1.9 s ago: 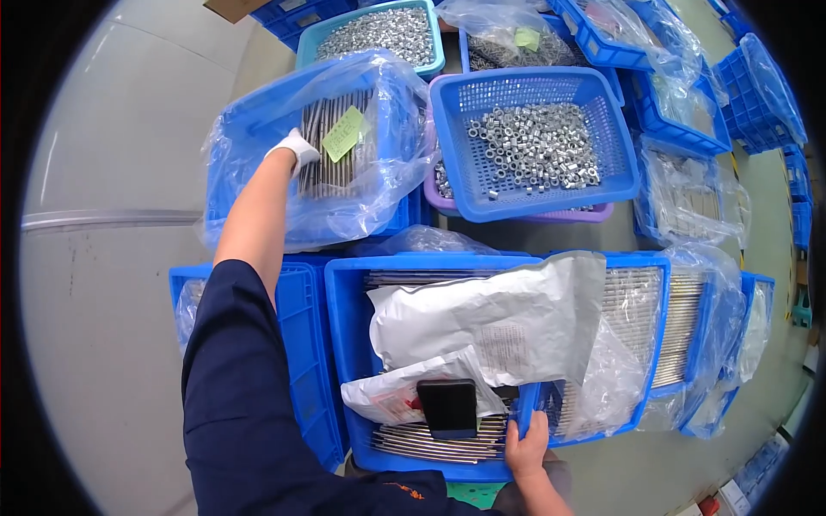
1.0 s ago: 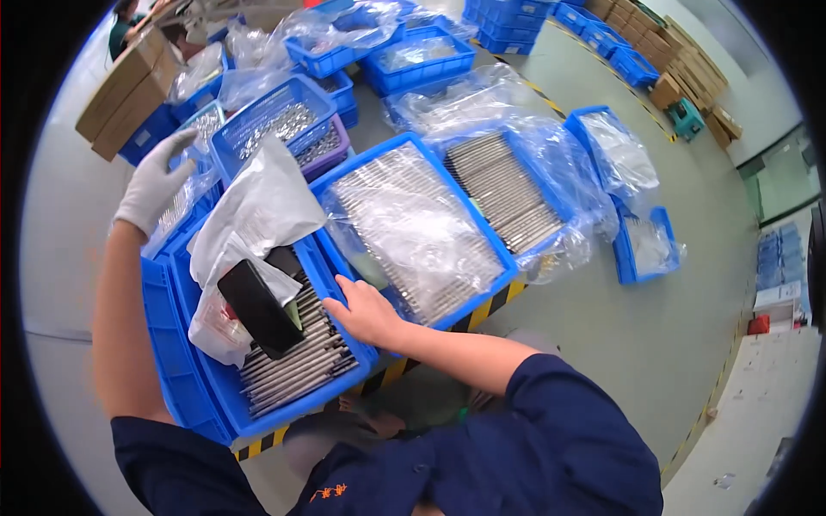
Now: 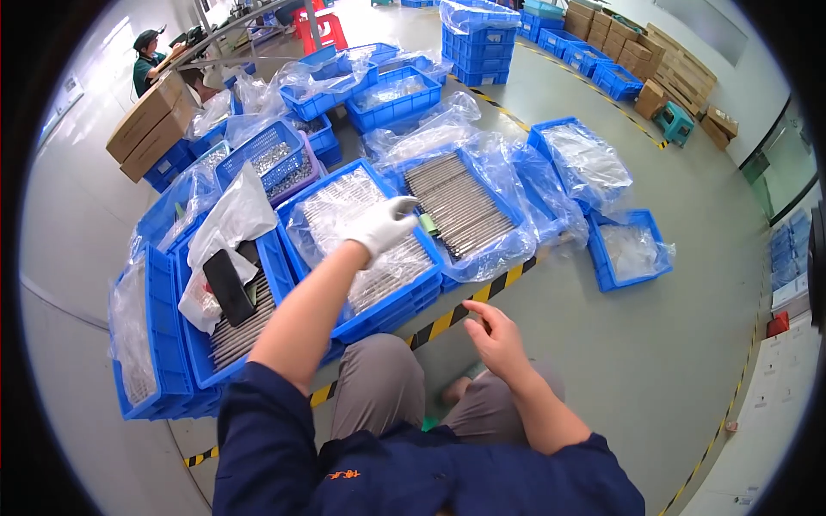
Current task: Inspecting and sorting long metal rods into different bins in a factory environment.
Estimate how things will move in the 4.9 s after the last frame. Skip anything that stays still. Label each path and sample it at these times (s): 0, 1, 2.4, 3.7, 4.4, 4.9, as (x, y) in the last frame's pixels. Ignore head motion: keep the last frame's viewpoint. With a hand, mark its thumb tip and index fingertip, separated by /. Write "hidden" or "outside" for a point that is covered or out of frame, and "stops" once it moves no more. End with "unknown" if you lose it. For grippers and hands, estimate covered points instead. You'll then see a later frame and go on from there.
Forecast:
bunch of long metal rods: (435, 174) (430, 176) (436, 178) (412, 168) (312, 277) (310, 283)
left hand: (415, 218)/(413, 202) (424, 199)/(405, 177) (422, 195)/(419, 191) (404, 201)/(404, 202) (330, 318)/(339, 318) (327, 322)/(336, 317)
right hand: (468, 325)/(466, 307) (546, 324)/(543, 316) (539, 324)/(531, 317) (473, 322)/(455, 306) (399, 244)/(392, 232) (387, 237)/(385, 217)

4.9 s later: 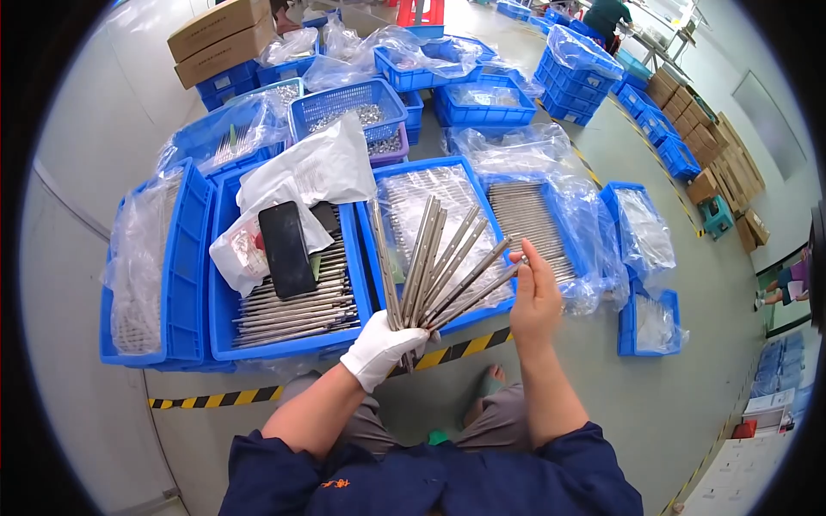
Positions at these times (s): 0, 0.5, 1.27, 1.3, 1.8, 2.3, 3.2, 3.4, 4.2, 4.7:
bunch of long metal rods: (418, 284) (434, 282) (426, 272) (427, 272) (423, 271) (410, 263) (433, 279) (418, 276) (412, 278) (432, 298)
left hand: (425, 332)/(432, 328) (440, 331)/(443, 330) (434, 320)/(437, 313) (435, 320)/(439, 313) (430, 321)/(436, 316) (415, 313)/(418, 302) (437, 328)/(440, 318) (431, 319)/(432, 309) (424, 318)/(430, 303) (435, 344)/(442, 328)
right hand: (523, 266)/(525, 244) (528, 268)/(528, 250) (453, 308)/(448, 297) (458, 305)/(453, 295) (471, 311)/(463, 311) (436, 411)/(429, 412) (449, 318)/(445, 305) (480, 296)/(474, 289) (451, 369)/(445, 364) (528, 277)/(525, 268)

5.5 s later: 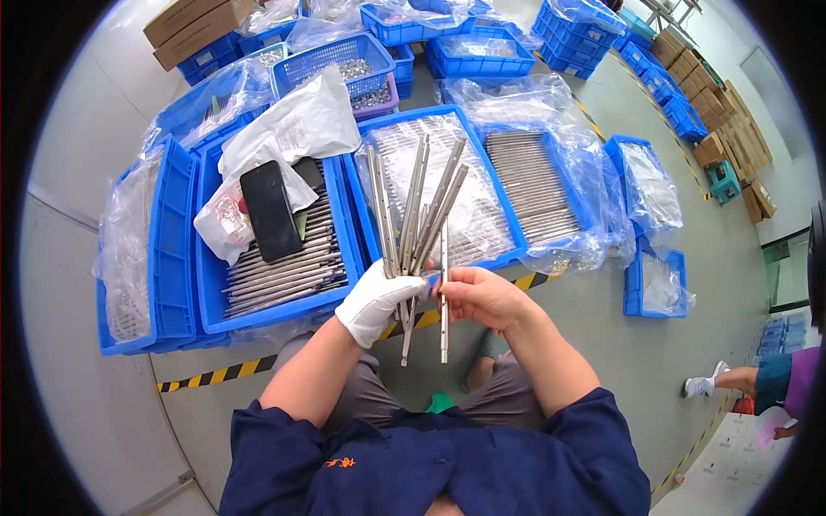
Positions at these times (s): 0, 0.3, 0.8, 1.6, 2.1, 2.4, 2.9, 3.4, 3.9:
bunch of long metal rods: (410, 243) (412, 246) (403, 239) (425, 258) (416, 244) (403, 236) (397, 238) (388, 228) (441, 271)
left hand: (425, 281)/(425, 264) (432, 284)/(434, 269) (417, 279)/(423, 265) (441, 297)/(439, 282) (436, 287)/(431, 270) (424, 275)/(421, 256) (418, 274)/(418, 254) (404, 262)/(402, 238) (450, 300)/(453, 297)
right hand: (444, 284)/(436, 292) (431, 311)/(420, 314) (460, 292)/(456, 288) (480, 257)/(475, 247) (460, 261)/(454, 255) (455, 280)/(445, 285) (426, 339)/(422, 341) (435, 388)/(422, 384) (537, 214)/(524, 204)

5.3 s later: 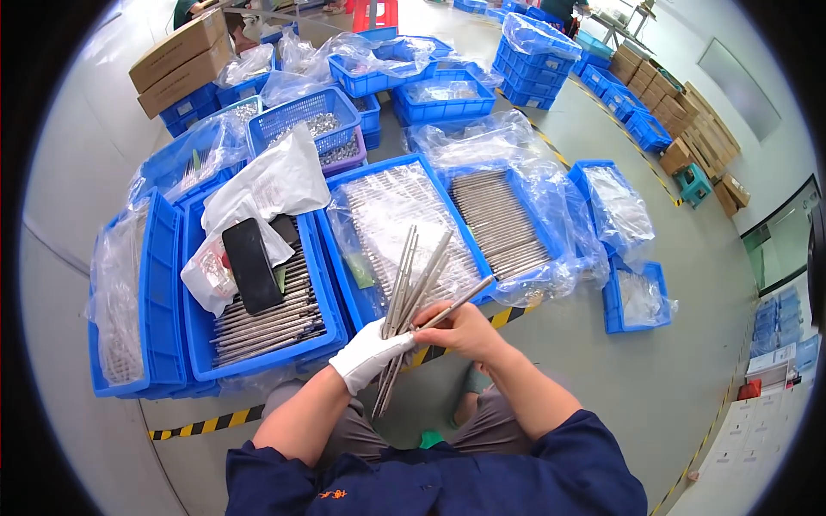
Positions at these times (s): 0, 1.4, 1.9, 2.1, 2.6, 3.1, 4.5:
bunch of long metal rods: (403, 313) (362, 295) (387, 310) (414, 323) (409, 321) (411, 324) (395, 321)
left hand: (420, 336)/(419, 330) (391, 319)/(387, 298) (405, 336)/(409, 330) (432, 355)/(433, 350) (427, 351)/(427, 347) (429, 355)/(429, 350) (416, 337)/(420, 332)
right hand: (419, 336)/(416, 321) (400, 389)/(394, 394) (458, 278)/(452, 271) (465, 269)/(456, 262) (457, 279)/(449, 275) (468, 292)/(456, 283) (448, 292)/(444, 287)

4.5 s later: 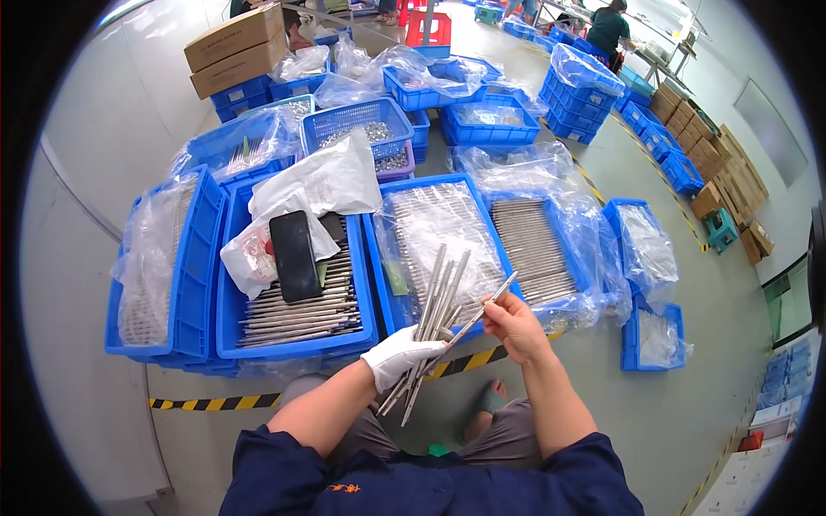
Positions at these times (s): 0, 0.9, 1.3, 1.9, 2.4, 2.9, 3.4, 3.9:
bunch of long metal rods: (429, 329) (405, 308) (409, 310) (389, 298) (431, 327) (425, 319) (451, 347) (446, 345)
left hand: (447, 346)/(450, 342) (426, 330)/(424, 319) (433, 333)/(438, 317) (414, 318)/(413, 297) (456, 352)/(454, 330) (448, 346)/(449, 327) (465, 370)/(470, 366) (462, 371)/(465, 365)
right hand: (482, 308)/(478, 303) (478, 319)/(468, 317) (442, 351)/(432, 356) (455, 394)/(451, 403) (479, 360)/(477, 364) (437, 401)/(434, 397) (517, 281)/(504, 274) (510, 294)/(502, 284)

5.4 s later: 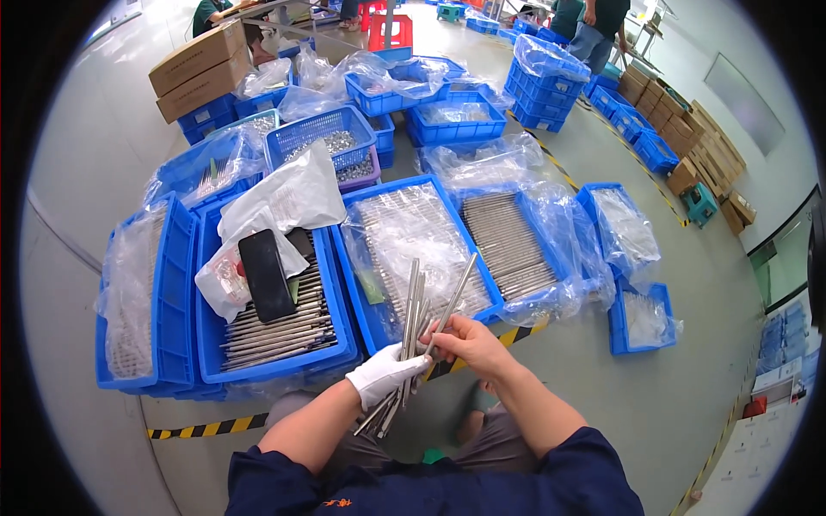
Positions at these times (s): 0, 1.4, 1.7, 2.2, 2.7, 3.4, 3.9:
bunch of long metal rods: (409, 342) (410, 345) (425, 352) (426, 364) (417, 361) (417, 348) (423, 356)
left hand: (432, 359)/(432, 360) (436, 361)/(434, 361) (448, 372)/(445, 371) (446, 382)/(449, 377) (444, 367)/(446, 372) (442, 361)/(440, 365) (448, 372)/(444, 373)
right hand: (438, 337)/(432, 331) (478, 297)/(469, 290) (468, 295)/(463, 287) (449, 296)/(446, 307) (480, 285)/(474, 296) (478, 294)/(473, 281) (485, 281)/(477, 273)

